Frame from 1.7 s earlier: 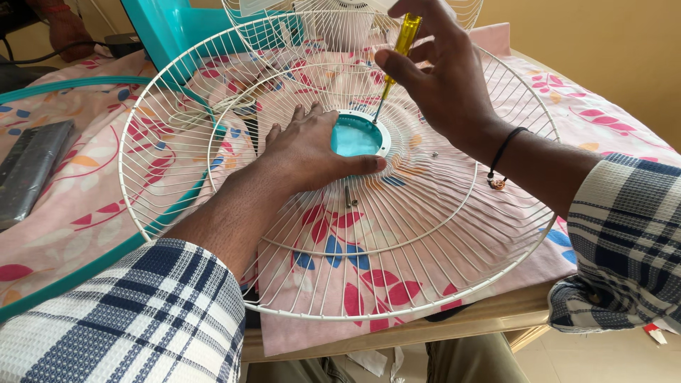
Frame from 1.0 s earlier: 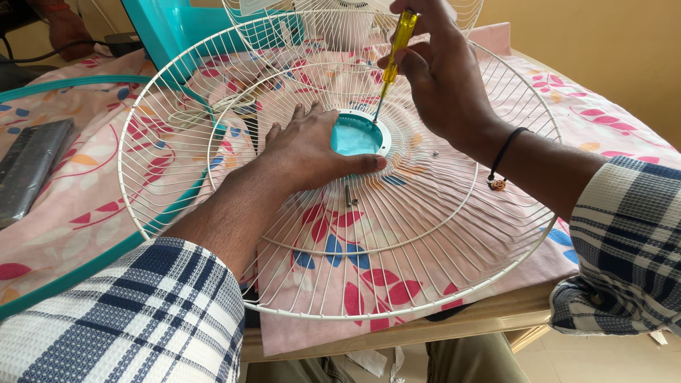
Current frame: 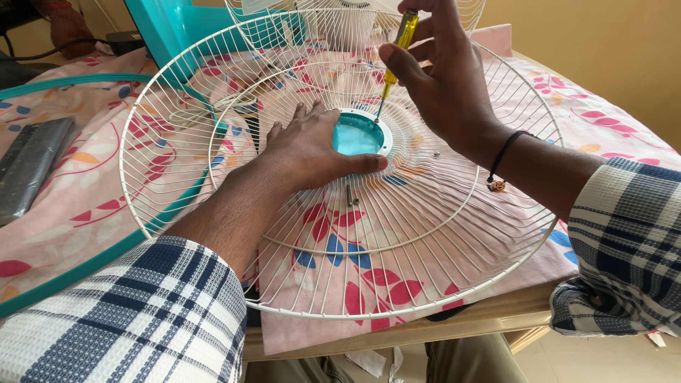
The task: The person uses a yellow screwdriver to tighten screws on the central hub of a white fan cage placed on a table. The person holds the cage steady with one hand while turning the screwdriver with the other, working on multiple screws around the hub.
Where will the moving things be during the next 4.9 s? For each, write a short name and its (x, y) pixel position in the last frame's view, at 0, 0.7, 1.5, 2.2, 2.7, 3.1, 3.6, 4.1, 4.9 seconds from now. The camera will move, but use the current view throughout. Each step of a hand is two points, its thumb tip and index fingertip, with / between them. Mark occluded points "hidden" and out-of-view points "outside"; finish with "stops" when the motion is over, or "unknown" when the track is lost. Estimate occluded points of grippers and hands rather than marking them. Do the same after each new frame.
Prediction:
left hand: (386, 169)/(339, 117) (386, 169)/(340, 117) (385, 170)/(338, 117) (386, 169)/(339, 116) (386, 169)/(339, 117) (386, 169)/(337, 115) (387, 169)/(338, 116) (386, 169)/(332, 107) (299, 118)/(288, 89)
right hand: (386, 50)/(410, 9) (414, 41)/(414, 7) (417, 43)/(423, 0) (405, 40)/(426, 20) (419, 38)/(411, 9) (394, 50)/(410, 24) (408, 40)/outside (398, 47)/(418, 7) (407, 52)/(402, 2)

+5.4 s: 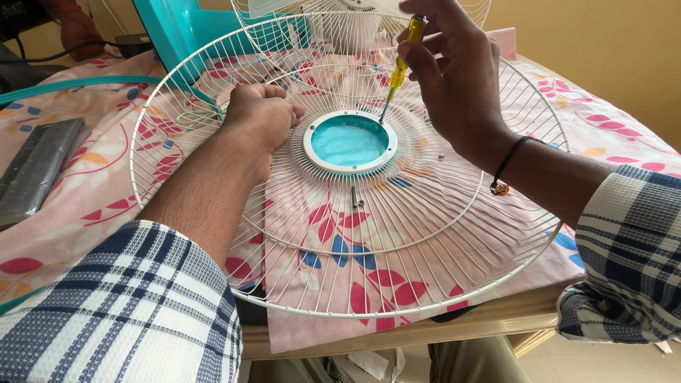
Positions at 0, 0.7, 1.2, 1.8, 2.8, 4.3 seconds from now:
left hand: (287, 119)/(286, 97) (304, 126)/(303, 109) (303, 126)/(303, 104) (317, 134)/(308, 108) (322, 131)/(311, 109) (323, 134)/(310, 110)
right hand: (409, 49)/(411, 15) (390, 46)/(396, 20) (416, 46)/(406, 7) (380, 58)/(401, 26) (403, 49)/(404, 16) (406, 47)/outside

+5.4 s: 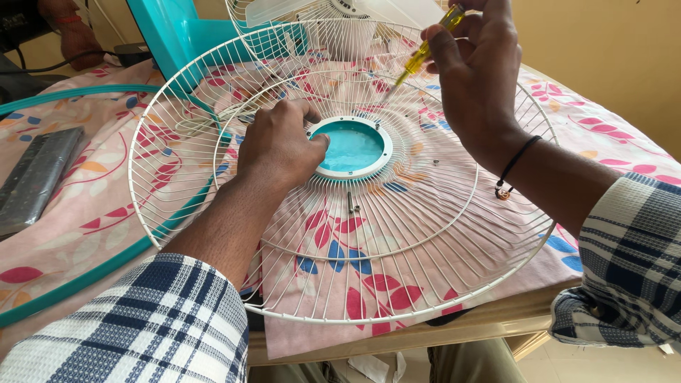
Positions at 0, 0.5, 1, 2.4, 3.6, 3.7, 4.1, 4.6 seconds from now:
yellow screwdriver: (418, 57) (407, 96) (412, 144) (421, 145) stops
small metal screw: (377, 126) (377, 126) (377, 126) (378, 122) (419, 74) (433, 78) (508, 88) (559, 119)
left hand: (321, 144)/(310, 122) (321, 143)/(312, 120) (324, 145)/(313, 121) (325, 146)/(316, 121) (387, 175)/(326, 104) (386, 175)/(325, 105) (380, 171)/(323, 102) (378, 168)/(323, 105)
right hand: (437, 31)/(457, 8) (394, 103)/(401, 85) (394, 102)/(398, 98) (382, 112)/(383, 112) (417, 69)/(419, 63) (436, 74)/(438, 65) (509, 90)/(509, 86) (553, 117)/(554, 111)

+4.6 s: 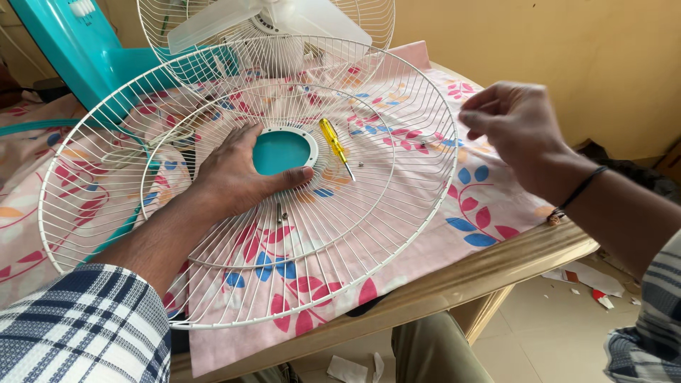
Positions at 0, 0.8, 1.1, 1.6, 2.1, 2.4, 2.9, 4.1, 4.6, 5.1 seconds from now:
yellow screwdriver: (336, 146) (336, 146) (336, 146) (328, 150) (342, 154) (310, 122) (250, 90) (235, 111) (234, 112) (217, 117)
small metal screw: (462, 116) (425, 143) (421, 147) hidden hidden hidden hidden hidden hidden hidden
left hand: (309, 178)/(255, 123) (306, 175)/(253, 124) (308, 177)/(252, 124) (305, 187)/(248, 120) (255, 167)/(228, 113) (253, 180)/(238, 135) (256, 171)/(243, 141) (255, 175)/(244, 153) stops
right hand: (458, 114)/(461, 109) (430, 146)/(429, 137) (464, 79)/(463, 70) (315, 119)/(324, 114) (332, 144)/(336, 114) (310, 93)/(306, 86) (267, 65)/(281, 34) (252, 89)/(259, 53) (252, 90)/(258, 54) (237, 96)/(226, 55)

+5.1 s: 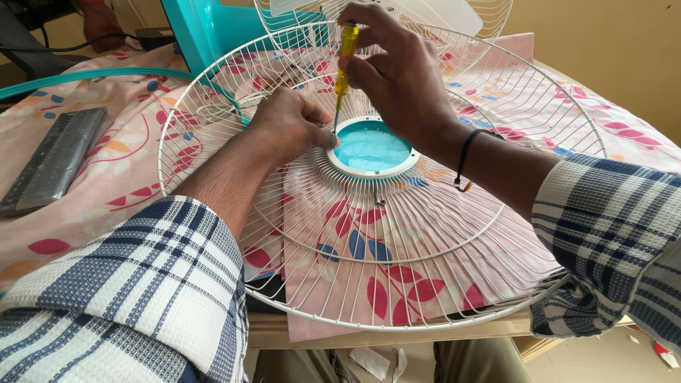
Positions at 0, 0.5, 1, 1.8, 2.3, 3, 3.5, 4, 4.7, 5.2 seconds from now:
yellow screwdriver: (343, 77) (342, 77) (336, 76) (358, 77) (352, 75) (356, 77) (355, 73) stops
right hand: (346, 61)/(345, 18) (337, 62)/(341, 16) (329, 68)/(326, 26) (350, 57)/(357, 31) (356, 60)/(349, 32) (347, 57)/(355, 33) (365, 51)/(365, 14) (360, 51)/(373, 25) (361, 64)/(373, 22) (344, 64)/(369, 19)

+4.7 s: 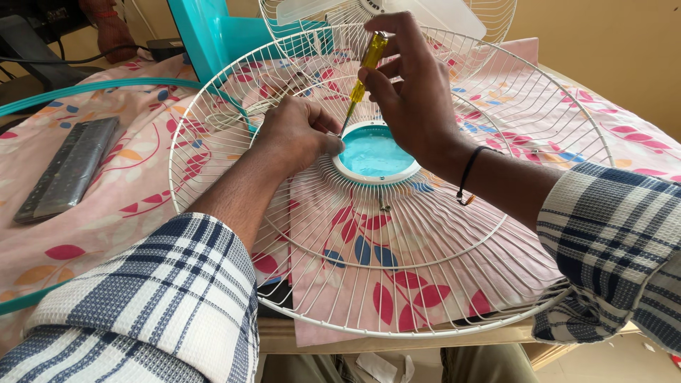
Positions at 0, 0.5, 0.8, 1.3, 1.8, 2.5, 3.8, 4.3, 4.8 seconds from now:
right hand: (365, 73)/(376, 32) (348, 73)/(373, 29) (372, 72)/(378, 24) (361, 72)/(378, 27) (361, 75)/(371, 31) (371, 72)/(366, 28) (368, 67)/(381, 35) (361, 71)/(364, 30) (369, 71)/(375, 27)

